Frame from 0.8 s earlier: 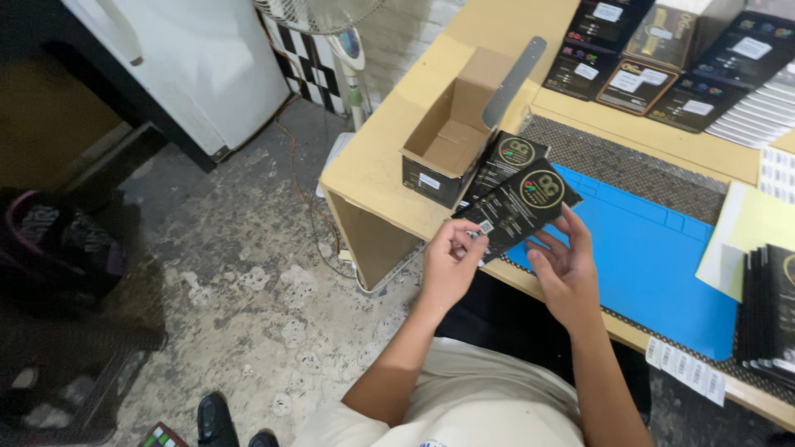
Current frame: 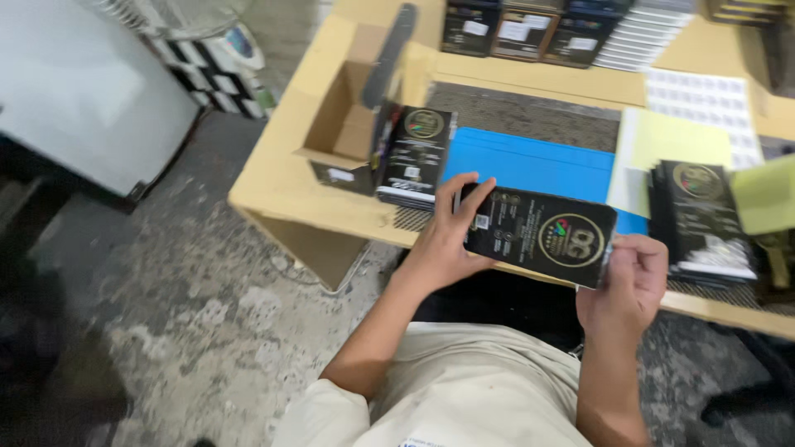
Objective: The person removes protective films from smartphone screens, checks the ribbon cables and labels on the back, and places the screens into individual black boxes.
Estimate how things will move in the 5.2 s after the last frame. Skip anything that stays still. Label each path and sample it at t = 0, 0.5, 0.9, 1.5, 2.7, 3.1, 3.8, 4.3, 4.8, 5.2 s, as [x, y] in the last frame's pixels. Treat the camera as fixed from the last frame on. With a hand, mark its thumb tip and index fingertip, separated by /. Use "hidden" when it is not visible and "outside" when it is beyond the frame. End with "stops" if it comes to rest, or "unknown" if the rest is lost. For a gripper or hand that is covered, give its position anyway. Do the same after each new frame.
black OG packaging sleeve: [537, 236] [559, 236] [562, 237] [537, 200] [521, 175] [536, 176] stops
silver-backed phone screen with ribbon cable: hidden hidden [616, 270] [724, 253] [684, 255] [641, 215] [618, 109] [588, 145] [611, 169] [619, 165]
left hand: [503, 251]/[494, 183] [514, 266]/[515, 192] [519, 272]/[519, 191] [511, 234]/[508, 187] [509, 233]/[505, 199] [538, 214]/[601, 227] [571, 186]/[584, 156] [564, 222]/[575, 172] [590, 248]/[602, 199] [590, 232]/[611, 190]
right hand: [624, 249]/[622, 248] [580, 256]/[569, 252] [596, 273]/[590, 277] [774, 289]/[750, 297] [737, 282]/[723, 283] [708, 206]/[726, 243] [633, 177]/[700, 71] [557, 277]/[749, 199] [589, 292]/[649, 234] [598, 284]/[614, 235]

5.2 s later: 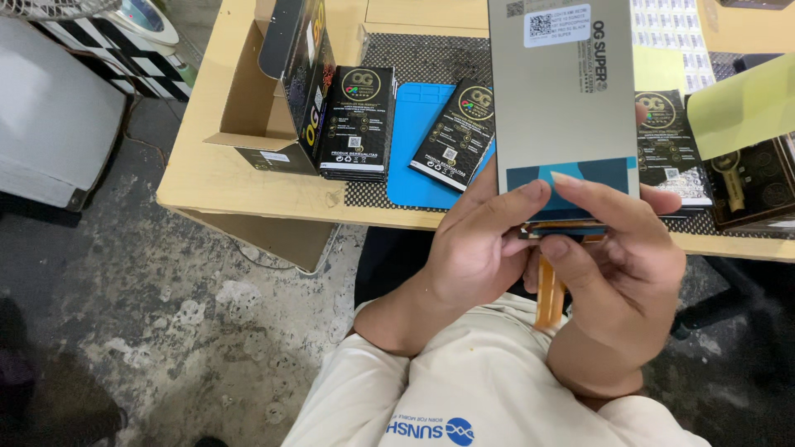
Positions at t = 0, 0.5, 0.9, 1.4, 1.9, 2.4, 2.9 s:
silver-backed phone screen with ribbon cable: [564, 102] [565, 102] [555, 102] [529, 81] [508, 74] [508, 67] [519, 58]
left hand: [539, 183]/[559, 131] [538, 193]/[553, 145] [526, 202]/[546, 162] [513, 182]/[530, 144] [491, 163]/[506, 107] [489, 157]/[506, 102] [504, 136]/[571, 77]
right hand: [552, 238]/[564, 182] [563, 246]/[569, 182] [560, 247]/[568, 180] [541, 256]/[574, 176] [545, 243]/[568, 187] [532, 239]/[514, 225] [536, 227]/[514, 211]

